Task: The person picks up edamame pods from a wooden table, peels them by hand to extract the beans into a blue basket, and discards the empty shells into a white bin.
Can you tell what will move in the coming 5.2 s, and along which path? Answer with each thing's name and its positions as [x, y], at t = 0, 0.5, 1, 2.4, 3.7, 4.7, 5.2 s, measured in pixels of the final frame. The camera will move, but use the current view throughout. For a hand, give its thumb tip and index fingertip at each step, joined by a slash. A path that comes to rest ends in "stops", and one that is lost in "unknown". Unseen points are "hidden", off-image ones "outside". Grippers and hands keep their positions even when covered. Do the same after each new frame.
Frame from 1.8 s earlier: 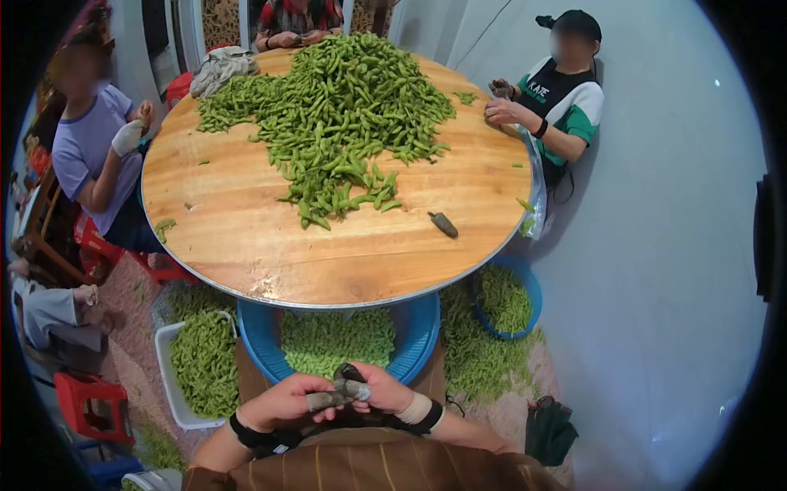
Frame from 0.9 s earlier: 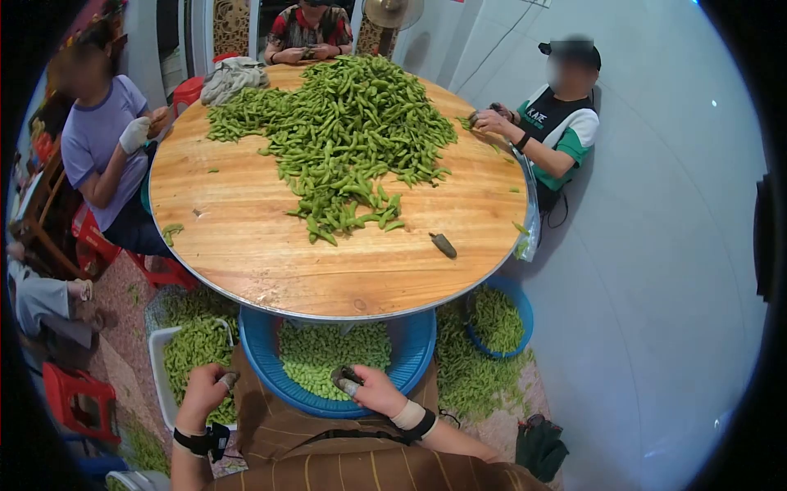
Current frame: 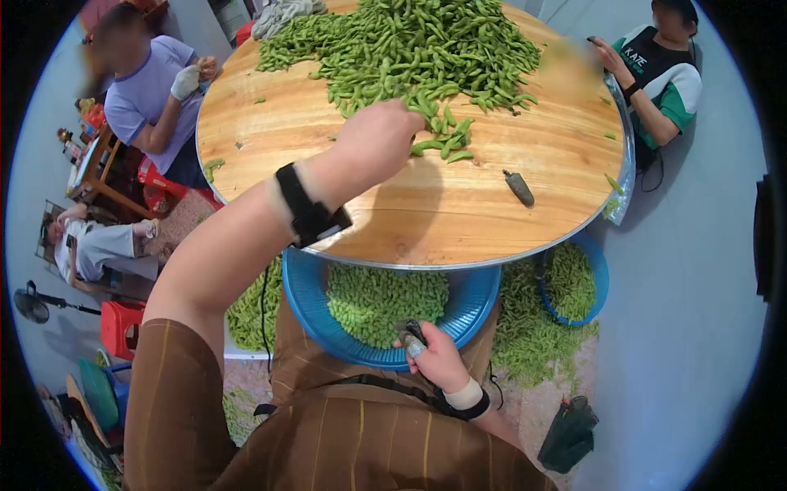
first handful of green edamame pods: hidden [392, 135] [394, 295] [375, 331] [368, 328] [375, 338] [374, 329]
left hand: [400, 142]/[410, 135] [382, 137]/[389, 121] [387, 291]/[392, 286] [359, 340]/[359, 331] [360, 336]/[361, 335] [368, 346]/[369, 339] [364, 328]/[370, 337]
right hand: [406, 339]/[399, 337] [402, 340]/[395, 334] [401, 323]/[399, 318] [379, 351]/[370, 324] [387, 348]/[377, 324] [388, 348]/[377, 329] [391, 346]/[384, 328]

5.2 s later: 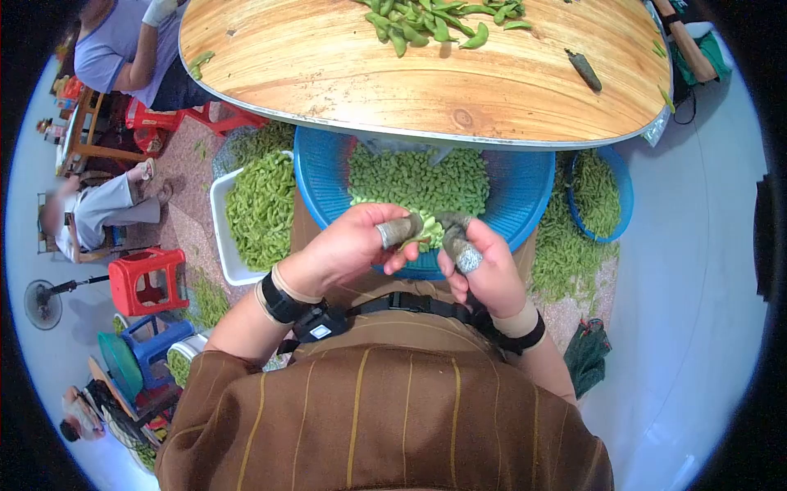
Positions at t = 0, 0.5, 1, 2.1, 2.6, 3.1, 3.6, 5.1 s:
second handful of green edamame pods: hidden hidden hidden [416, 92] [437, 231] [432, 221] [432, 227] [424, 216]
left hand: [412, 225]/[421, 237] [402, 240]/[425, 226] [274, 231]/[284, 223] [417, 76]/[416, 68] [424, 245]/[433, 243] [410, 234]/[418, 224] [417, 245]/[418, 242] [412, 222]/[422, 221]
right hand: [448, 248]/[436, 225] [441, 244]/[445, 221] [443, 242]/[441, 229] [444, 245]/[446, 241] [450, 231]/[447, 224] [451, 248]/[435, 214] [448, 240]/[429, 218] [444, 225]/[447, 216]

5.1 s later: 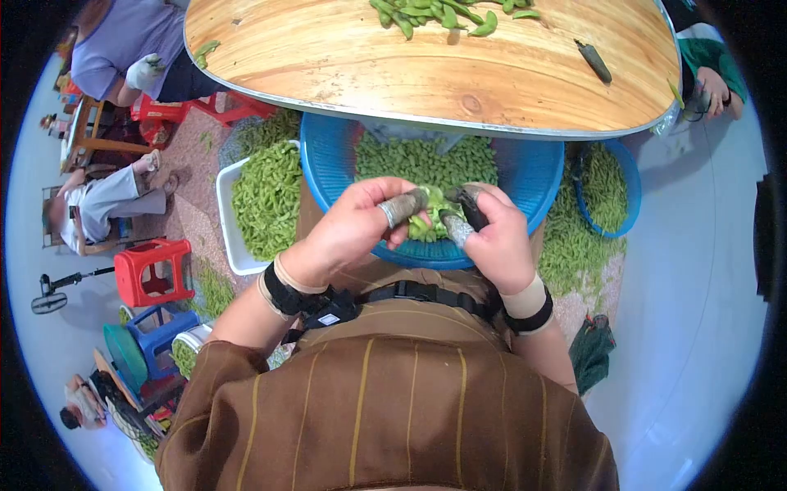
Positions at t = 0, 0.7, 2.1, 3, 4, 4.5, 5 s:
second handful of green edamame pods: [432, 204] [410, 193] [426, 219] [429, 215] [430, 230] [426, 204] [439, 224]
left hand: [420, 209]/[430, 209] [405, 212]/[406, 165] [416, 231]/[420, 223] [406, 224]/[417, 204] [418, 248]/[419, 242] [408, 227]/[418, 211] [417, 229]/[426, 246]
right hand: [452, 213]/[455, 204] [446, 209]/[448, 197] [448, 241]/[428, 211] [460, 221]/[444, 213] [442, 226]/[438, 228] [448, 235]/[436, 227] [456, 241]/[432, 206]

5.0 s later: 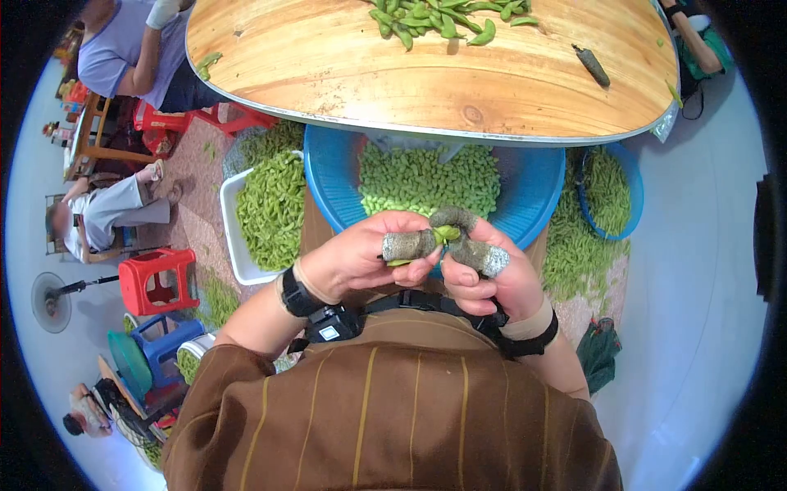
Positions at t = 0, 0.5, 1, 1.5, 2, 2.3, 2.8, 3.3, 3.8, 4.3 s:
second handful of green edamame pods: [443, 234] [436, 209] [434, 230] [433, 241] [436, 269] [314, 235] hidden hidden hidden hidden
third handful of green edamame pods: hidden hidden hidden hidden hidden hidden hidden [356, 26] [474, 138] [473, 202]
small dark leaf scrap: hidden hidden hidden hidden hidden hidden hidden [355, 43] [396, 81] [396, 81]
left hand: [421, 240]/[430, 256] [422, 215]/[431, 212] [408, 236]/[422, 216] [420, 233]/[428, 244] [422, 261]/[430, 263] [306, 252]/[310, 244] [409, 51]/[385, 46] [326, 66]/[329, 44] [455, 171]/[458, 156] [452, 229]/[463, 218]
right hand: [459, 251]/[435, 216] [456, 245]/[449, 214] [450, 225]/[446, 230] [446, 249]/[442, 238] [447, 240]/[442, 242] [446, 231]/[440, 217] [448, 246]/[446, 241] [447, 244]/[443, 241] [496, 197]/[491, 181] [490, 238]/[477, 224]

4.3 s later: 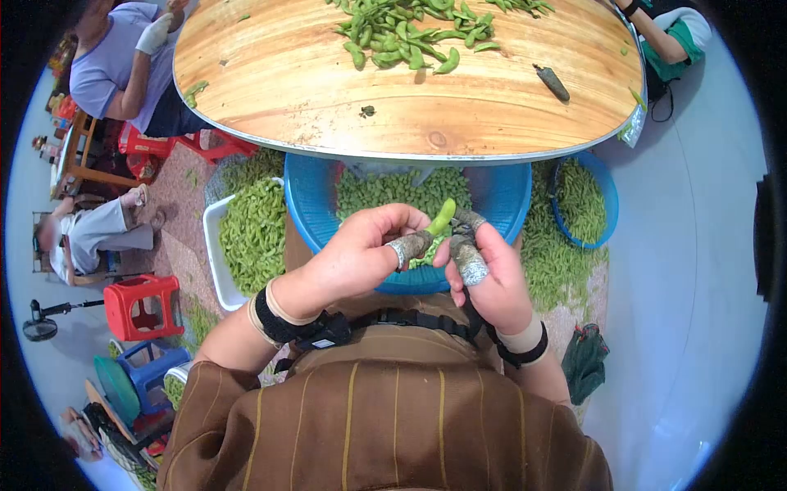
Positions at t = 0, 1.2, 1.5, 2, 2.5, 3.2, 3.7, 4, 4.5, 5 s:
third handful of green edamame pods: [440, 218] [412, 237] [407, 265] [403, 259] [400, 259] [384, 226] hidden hidden hidden hidden
left hand: [422, 244]/[432, 233] [400, 254]/[411, 256] [398, 280]/[407, 273] [399, 253]/[407, 267] [406, 269]/[403, 285] [390, 231]/[392, 238] [382, 224]/[389, 226] [343, 156]/[345, 130] [224, 181]/[230, 164] [402, 71]/[411, 46]
right hand: [458, 250]/[445, 238] [430, 253]/[423, 237] [418, 273]/[427, 258] [422, 250]/[417, 250] [417, 254]/[413, 256] [455, 244]/[453, 241] [453, 233]/[447, 233] [569, 235]/[575, 230] [533, 244]/[534, 237] [481, 249]/[480, 235]

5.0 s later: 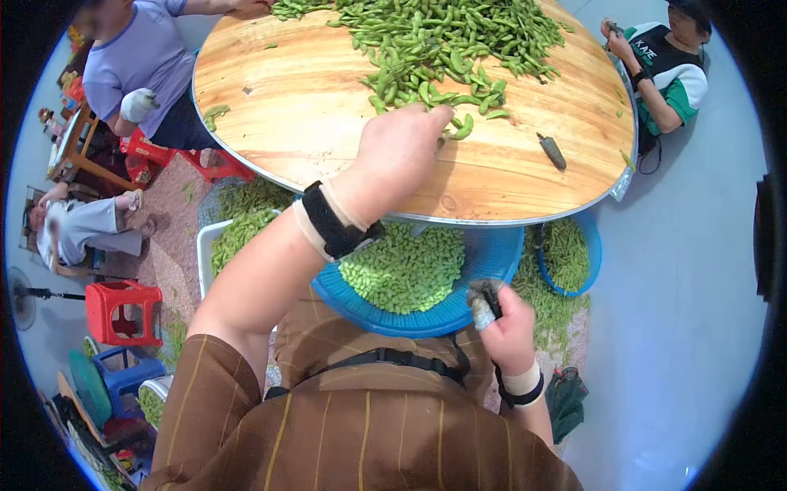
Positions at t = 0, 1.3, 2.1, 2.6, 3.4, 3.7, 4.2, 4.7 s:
fourth handful of green edamame pods: hidden [438, 270] [430, 289] [422, 293] [408, 310] [391, 317] [389, 317] hidden
left hand: [425, 136]/[436, 113] [416, 286]/[429, 272] [417, 302]/[417, 296] [404, 286]/[419, 302] [388, 319]/[410, 314] [367, 323]/[388, 318] [373, 327]/[395, 321] [306, 256]/[316, 240]
right hand: [478, 303]/[478, 290] [454, 305]/[440, 273] [443, 311]/[432, 291] [438, 313]/[424, 300] [419, 318]/[430, 302] [427, 311]/[423, 301] [402, 323]/[416, 315] [411, 304]/[412, 292]

